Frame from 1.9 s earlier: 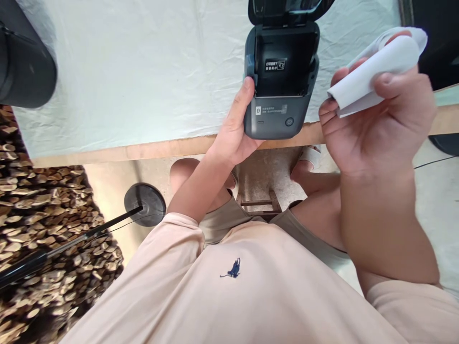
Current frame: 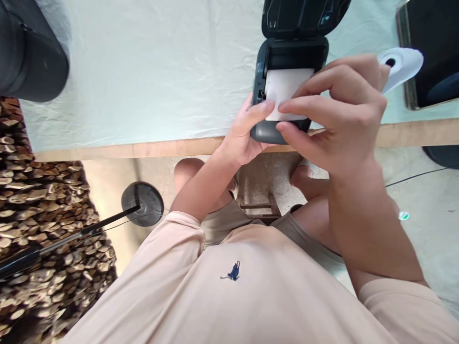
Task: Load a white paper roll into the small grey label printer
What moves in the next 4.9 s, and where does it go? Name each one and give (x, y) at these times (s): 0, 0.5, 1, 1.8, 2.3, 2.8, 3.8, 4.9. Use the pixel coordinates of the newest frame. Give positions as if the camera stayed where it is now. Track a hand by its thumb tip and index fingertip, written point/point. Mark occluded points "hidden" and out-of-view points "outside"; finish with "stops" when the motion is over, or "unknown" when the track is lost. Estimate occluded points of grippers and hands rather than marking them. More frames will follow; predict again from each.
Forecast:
small grey label printer: (288, 91) (301, 96) (299, 92) (298, 96) (300, 99) (304, 102) (288, 94) (291, 96)
white paper roll with wide black core: (288, 88) (301, 97) (293, 120) (286, 132) (286, 134) (309, 99) (383, 81) (335, 106)
white paper roll with narrow core: (394, 65) (394, 65) (394, 65) (394, 65) (394, 65) (394, 65) hidden (382, 68)
left hand: (272, 98)/(287, 94) (285, 127)/(283, 81) (284, 128)/(279, 79) (258, 89)/(281, 88) (262, 92)/(277, 107) (280, 102)/(296, 99) (261, 90)/(292, 92) (265, 92)/(294, 93)
right hand: (288, 130)/(281, 112) (365, 57)/outside (329, 102)/(333, 62) (322, 102)/(345, 27) (306, 137)/(354, 25) unknown

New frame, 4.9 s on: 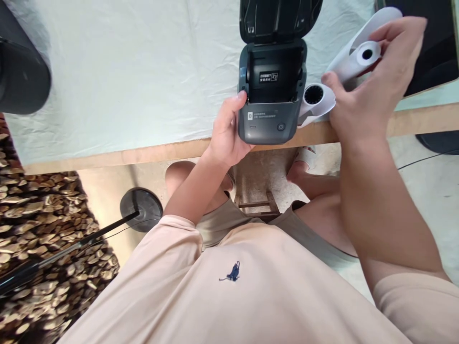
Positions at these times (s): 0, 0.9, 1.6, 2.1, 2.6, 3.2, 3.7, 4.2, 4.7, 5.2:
small grey label printer: (272, 94) (273, 95) (273, 96) (273, 104) (275, 102) (273, 104) (272, 95) (285, 96) (278, 90) (274, 97)
white paper roll with narrow core: (361, 59) (402, 22) (336, 58) (294, 80) (284, 83) (277, 93) (272, 100) (286, 108) (275, 122) (264, 139)
left hand: (245, 91)/(275, 90) (247, 93)/(271, 93) (243, 95)/(269, 96) (259, 105)/(271, 88) (262, 103)/(272, 91) (257, 100)/(270, 96) (264, 116)/(267, 93) (272, 138)/(263, 78) (263, 121)/(262, 82) (250, 104)/(273, 102)
right hand: (333, 81)/(371, 45) (431, 7)/outside unknown

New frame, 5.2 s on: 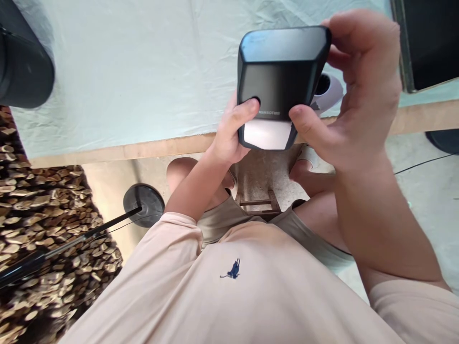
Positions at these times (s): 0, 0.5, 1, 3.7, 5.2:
white paper roll with wide black core: (326, 92) (326, 92) (326, 92) hidden (353, 67)
white paper roll with narrow core: (267, 134) (274, 127) (273, 122) (419, 21) (419, 21)
left hand: (253, 96)/(277, 94) (244, 83)/(280, 83) (240, 85)/(263, 92) (248, 88)/(274, 90) (255, 85)/(283, 76)
right hand: (303, 113)/(328, 25) (325, 96)/(332, 28) (308, 116)/(335, 22) unknown

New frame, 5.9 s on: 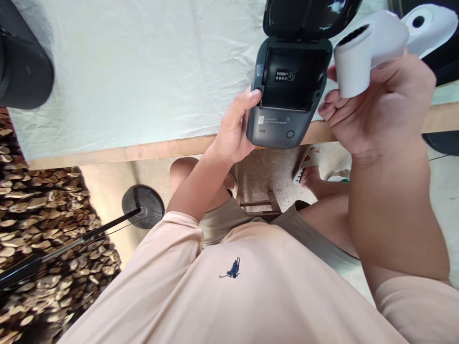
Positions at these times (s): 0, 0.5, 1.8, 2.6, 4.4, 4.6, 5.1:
small grey label printer: (288, 95) (289, 95) (294, 98) (294, 94) (294, 100) (289, 104) (290, 96)
white paper roll with wide black core: (354, 62) (389, 34) (295, 104) (282, 133) (297, 97) (299, 105) (404, 41)
left hand: (259, 88)/(290, 86) (260, 90)/(283, 86) (280, 121)/(283, 92) (271, 110)/(282, 83) (266, 88)/(289, 91) (279, 95)/(295, 80) (264, 86)/(289, 86)
right hand: (368, 75)/(353, 48) (370, 60)/(387, 38) (443, 27)/(371, 15) (339, 102)/(350, 40) (387, 58)/(367, 50) (307, 112)/(303, 86) (373, 77)/(382, 31)

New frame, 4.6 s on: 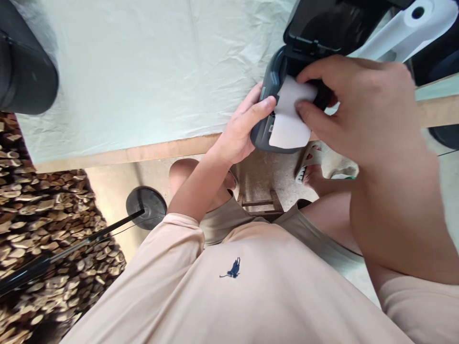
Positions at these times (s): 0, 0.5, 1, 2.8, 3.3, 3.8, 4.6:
small grey label printer: (285, 100) (287, 92) (281, 89) (284, 91) (280, 101) (282, 93) (288, 90)
white paper roll with wide black core: (296, 101) (398, 30) (372, 46) (355, 22) stops
white paper roll with narrow core: (410, 23) hidden hidden hidden (285, 81) (284, 95) (281, 128)
left hand: (275, 91)/(291, 76) (260, 83)/(285, 83) (251, 81)/(281, 82) (249, 85)/(273, 87) (258, 89)/(277, 86) (274, 110)/(275, 88) (268, 108)/(272, 70)
right hand: (305, 109)/(300, 82) (370, 70)/(378, 22) (348, 77)/(384, 24) unknown

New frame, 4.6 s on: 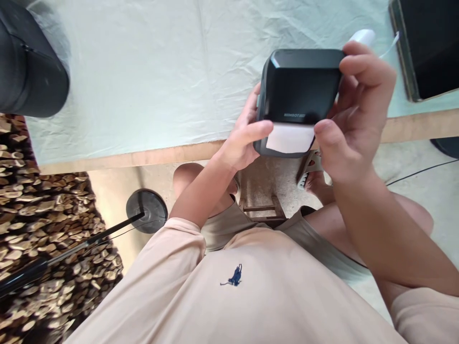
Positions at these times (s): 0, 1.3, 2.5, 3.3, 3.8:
small grey label printer: (298, 101) (298, 104) (286, 109) stops
white paper roll with narrow core: (289, 138) (290, 137) (288, 102) outside (413, 40)
left hand: (278, 119)/(281, 82) (264, 96)/(284, 97) (257, 95)/(279, 87) (257, 91)/(283, 85) (256, 92)/(283, 89)
right hand: (322, 131)/(340, 67) (308, 108)/(337, 48) (347, 36)/(345, 34) outside (383, 74)/(413, 33)

